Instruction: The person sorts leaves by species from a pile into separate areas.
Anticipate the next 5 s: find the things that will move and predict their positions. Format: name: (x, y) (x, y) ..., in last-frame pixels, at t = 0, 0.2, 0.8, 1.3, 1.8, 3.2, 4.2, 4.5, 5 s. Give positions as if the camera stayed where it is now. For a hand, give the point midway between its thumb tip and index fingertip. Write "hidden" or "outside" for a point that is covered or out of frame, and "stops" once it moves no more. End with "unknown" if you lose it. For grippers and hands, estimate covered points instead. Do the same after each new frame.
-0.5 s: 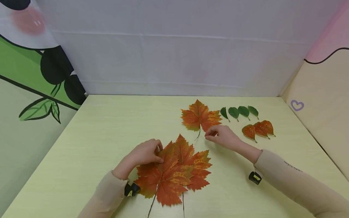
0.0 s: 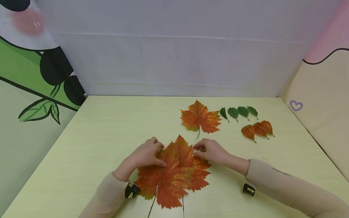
large orange maple leaf: (164, 176) (164, 176) (163, 174) (163, 171) (161, 170) (154, 154) (158, 127) (156, 126) (144, 120)
left hand: (161, 157) (160, 158) (160, 156) (160, 154) (156, 155) (146, 141) (146, 117) (145, 115) (136, 108)
right hand: (189, 151) (186, 152) (182, 151) (181, 149) (182, 151) (182, 151) (182, 154) stops

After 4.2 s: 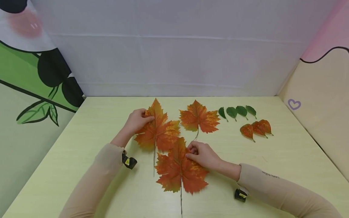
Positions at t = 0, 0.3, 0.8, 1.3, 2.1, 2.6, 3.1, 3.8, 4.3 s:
large orange maple leaf: (157, 128) (155, 126) (143, 120) (133, 117) (126, 118) (127, 118) stops
large orange maple leaf: (181, 167) (181, 167) (181, 167) (181, 168) (181, 169) (181, 168) (179, 165) (171, 143) (166, 128)
left hand: (145, 118) (144, 116) (135, 109) (125, 107) (115, 109) (115, 111) (115, 109) (117, 112) (118, 113)
right hand: (182, 154) (182, 154) (182, 155) (182, 156) (182, 156) (181, 155) (179, 150) (169, 130) (164, 116)

